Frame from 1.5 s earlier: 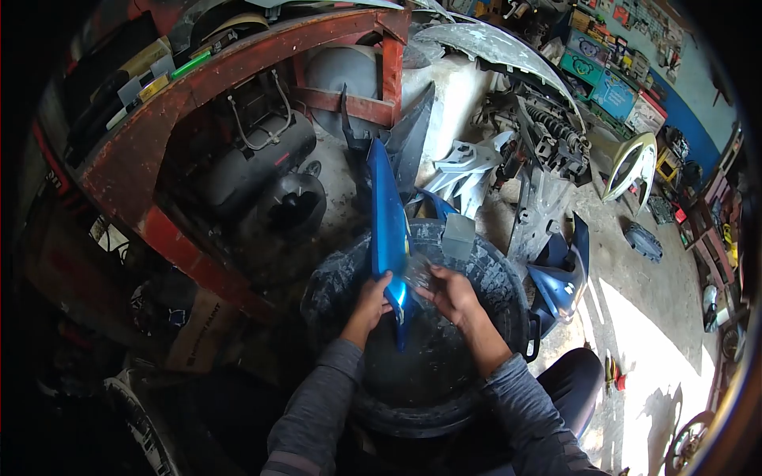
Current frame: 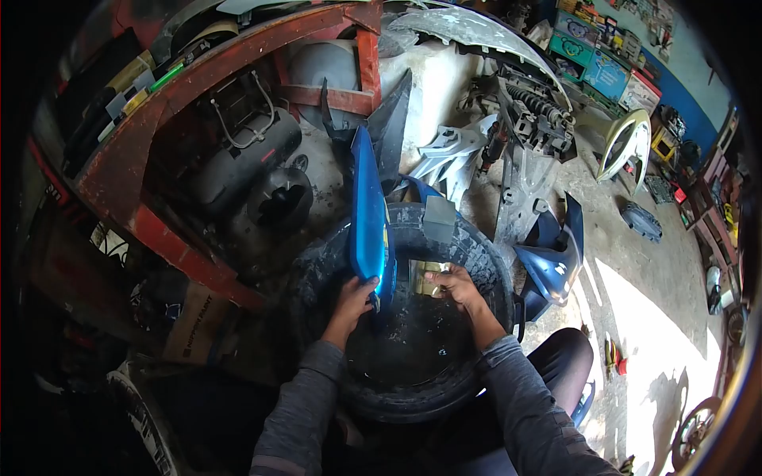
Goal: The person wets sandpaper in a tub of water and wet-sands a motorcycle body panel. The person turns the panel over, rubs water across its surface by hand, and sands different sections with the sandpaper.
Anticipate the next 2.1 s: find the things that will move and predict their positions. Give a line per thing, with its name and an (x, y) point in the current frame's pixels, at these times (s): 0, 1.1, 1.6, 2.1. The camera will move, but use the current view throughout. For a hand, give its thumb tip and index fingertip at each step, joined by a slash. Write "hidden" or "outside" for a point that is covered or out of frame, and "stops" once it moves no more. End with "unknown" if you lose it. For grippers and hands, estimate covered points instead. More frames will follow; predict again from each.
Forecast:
yellowish sandpaper piece: (427, 278) (419, 288) (469, 212) (478, 215)
left hand: (376, 275)/(374, 274) (408, 291)/(407, 281) (415, 262)/(404, 244) (424, 279)/(418, 263)
right hand: (426, 272)/(429, 267) (425, 285)/(427, 271) (476, 215)/(475, 201) (448, 236)/(452, 222)

